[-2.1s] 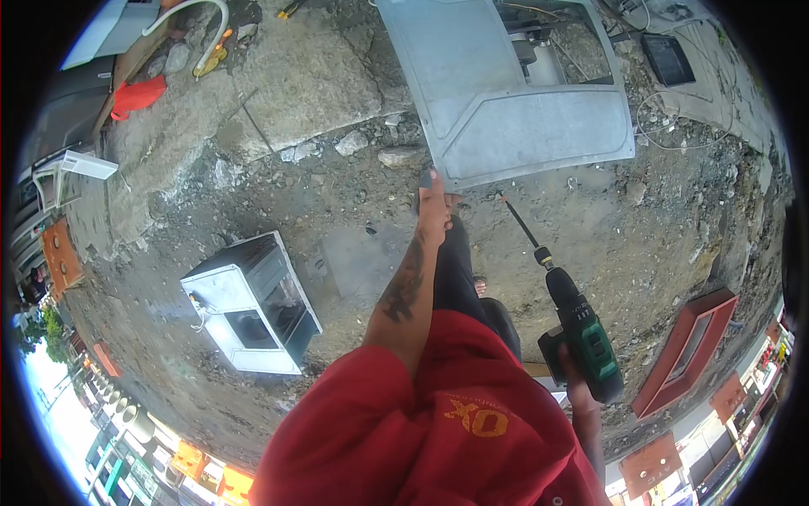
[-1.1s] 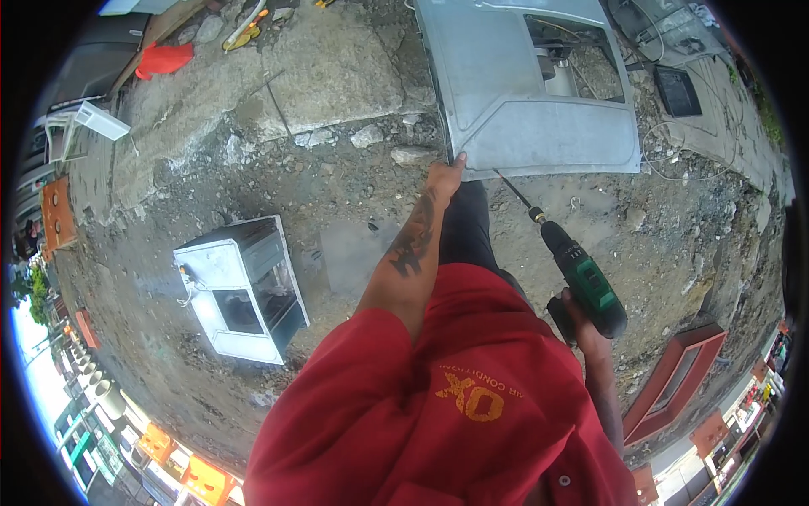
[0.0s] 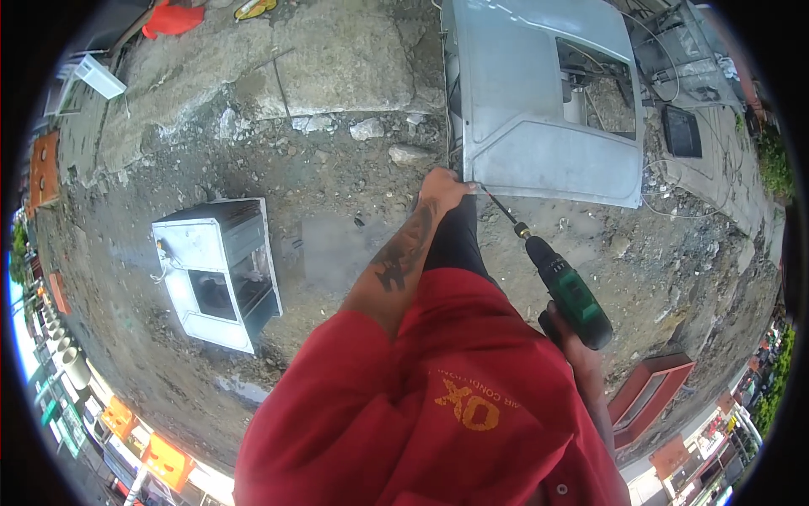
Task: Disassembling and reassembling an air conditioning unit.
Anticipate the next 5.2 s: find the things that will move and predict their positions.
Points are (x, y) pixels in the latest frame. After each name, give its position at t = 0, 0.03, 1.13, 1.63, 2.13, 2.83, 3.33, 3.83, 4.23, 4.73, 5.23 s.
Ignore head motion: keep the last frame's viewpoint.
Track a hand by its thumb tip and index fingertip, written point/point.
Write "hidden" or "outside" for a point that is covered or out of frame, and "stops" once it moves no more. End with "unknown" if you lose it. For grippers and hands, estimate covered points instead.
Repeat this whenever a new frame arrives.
green and black cordless drill: (569, 293) (569, 294) (568, 283) (571, 285) (581, 304) (587, 310) (580, 308) (574, 291) (571, 288) (566, 283) (560, 255)
left hand: (473, 184)/(460, 185) (474, 185)/(460, 185) (474, 188)/(463, 188) (476, 187)/(464, 190) (472, 179)/(466, 189) (482, 183)/(487, 193) (474, 181)/(479, 200) (475, 180)/(459, 188) stops
right hand: (552, 306)/(555, 298) (551, 307)/(554, 298) (553, 298)/(554, 289) (555, 300)/(557, 291) (560, 316)/(564, 308) (566, 322)/(571, 314) (561, 322)/(568, 309) (555, 311)/(561, 297) (552, 307)/(559, 295) (552, 297)/(558, 283) (551, 281)/(559, 259)

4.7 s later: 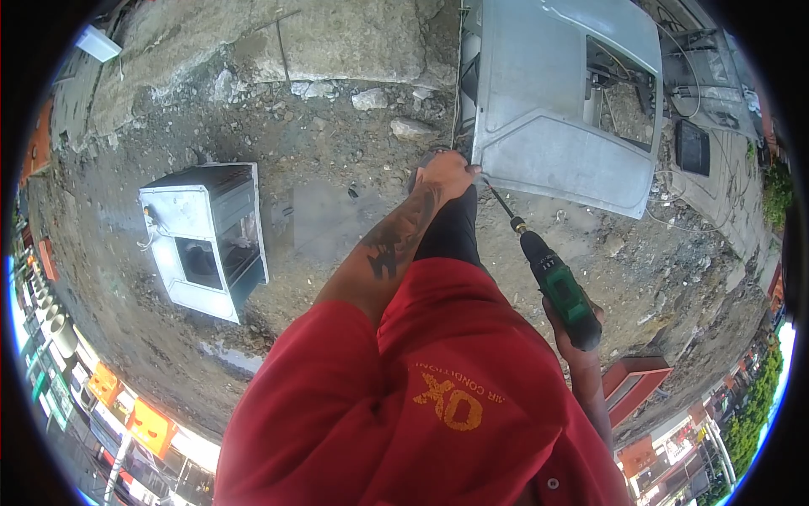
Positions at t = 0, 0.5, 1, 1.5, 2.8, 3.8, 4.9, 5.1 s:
green and black cordless drill: (562, 290) (561, 263) (541, 255) (547, 218) (615, 296) (607, 234) (649, 157) (644, 160)
left hand: (479, 168)/(461, 174) (477, 169)/(459, 174) (465, 170)/(454, 175) (416, 190)/(424, 186) (551, 125)/(547, 141) (550, 140)/(558, 144) (526, 152)/(530, 157) (505, 147)/(505, 151)
right hand: (547, 301)/(554, 288) (549, 288)/(559, 266) (548, 284)/(561, 253) (550, 243)/(562, 224) (596, 304)/(607, 292) (591, 239)/(595, 244) (635, 171)/(642, 169) (634, 175)/(641, 176)

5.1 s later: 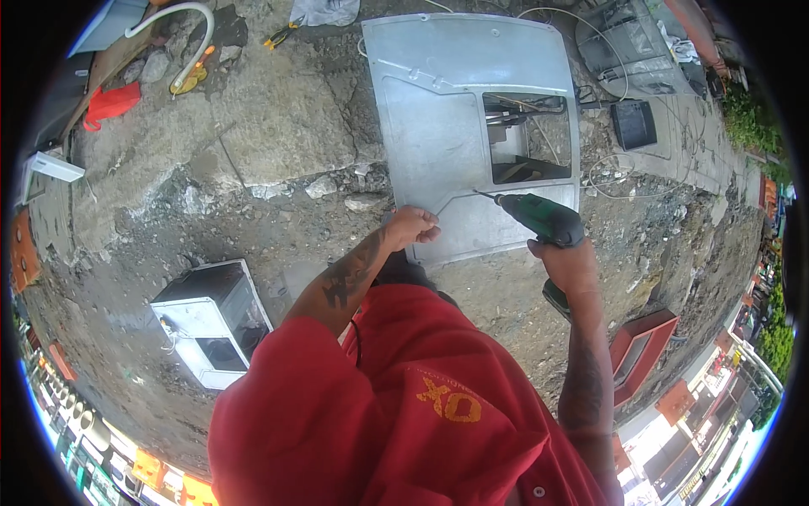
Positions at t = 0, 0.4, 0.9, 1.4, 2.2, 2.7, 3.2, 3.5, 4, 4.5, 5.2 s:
green and black cordless drill: (545, 220) (538, 253) (579, 312) (602, 310) (616, 303) (623, 271) (623, 281) (624, 282) (610, 273) (618, 249) (630, 209)
left hand: (435, 222)/(437, 223) (446, 213)/(445, 217) (486, 191)/(486, 193) (519, 193)/(520, 197) (546, 205)/(544, 210) (545, 184)/(547, 186) (545, 178)/(549, 184) (549, 182)/(551, 189) (548, 177)/(554, 185) (545, 180)/(552, 181) (545, 195)/(552, 200)
right hand: (532, 242)/(545, 231) (532, 271)/(548, 260) (566, 324)/(573, 311) (588, 323)/(591, 313) (603, 314)/(603, 308) (609, 284)/(610, 276) (608, 293)/(610, 284) (611, 295)/(612, 287) (602, 283)/(606, 275) (609, 260)/(611, 254) (621, 226)/(623, 214)

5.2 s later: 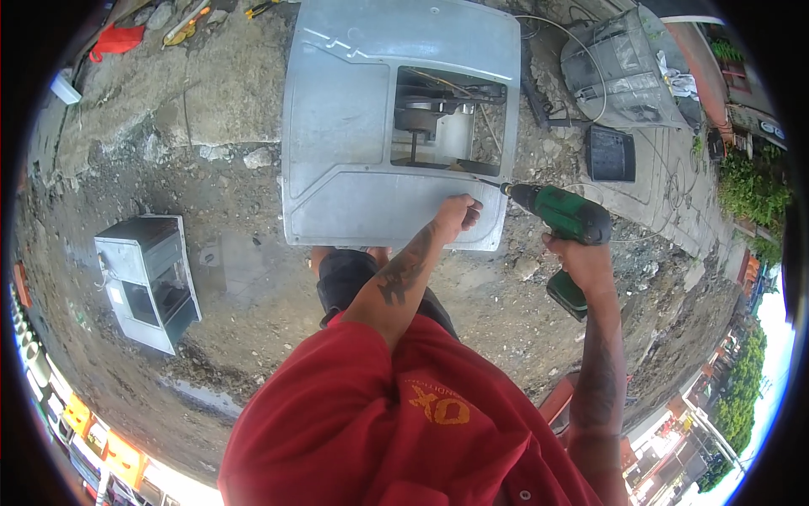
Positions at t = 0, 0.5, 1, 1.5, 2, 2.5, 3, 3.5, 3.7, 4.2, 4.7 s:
green and black cordless drill: (565, 216) (551, 207) (536, 236) (559, 316) (573, 307) (565, 301) (559, 286) (562, 268) (570, 251) (578, 185) (561, 204)
left hand: (472, 198)/(480, 206) (454, 217)/(453, 219) (456, 189)/(460, 195) (487, 188)/(491, 197) (491, 185)/(496, 192) (496, 181)/(502, 186) (504, 182)/(509, 186) (506, 184)/(512, 183) (502, 184)/(507, 184) (430, 244)/(440, 233) (344, 250)/(349, 243)
right hand: (548, 236)/(554, 223) (542, 234)/(556, 222) (535, 259)/(553, 243) (538, 329)/(548, 316) (548, 315)/(551, 314) (543, 309)/(547, 307) (541, 293)/(546, 289) (545, 278)/(553, 272) (553, 263)/(562, 252) (572, 216)/(582, 205) (565, 230)/(577, 218)

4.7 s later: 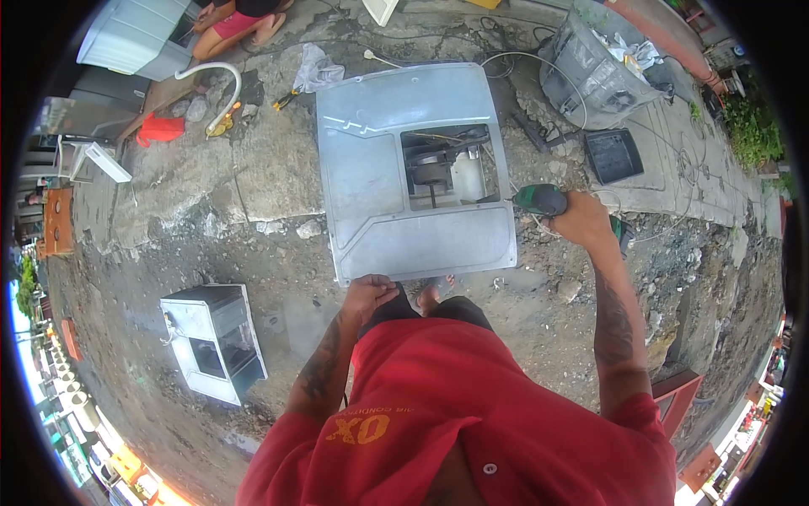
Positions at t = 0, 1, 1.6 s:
green and black cordless drill: (544, 201) (443, 284) (435, 294)
left hand: (385, 286)/(389, 280) (340, 169)/(353, 188) (340, 159)/(349, 179)
right hand: (552, 221)/(563, 210) (421, 300)/(429, 283) (407, 308)/(418, 297)

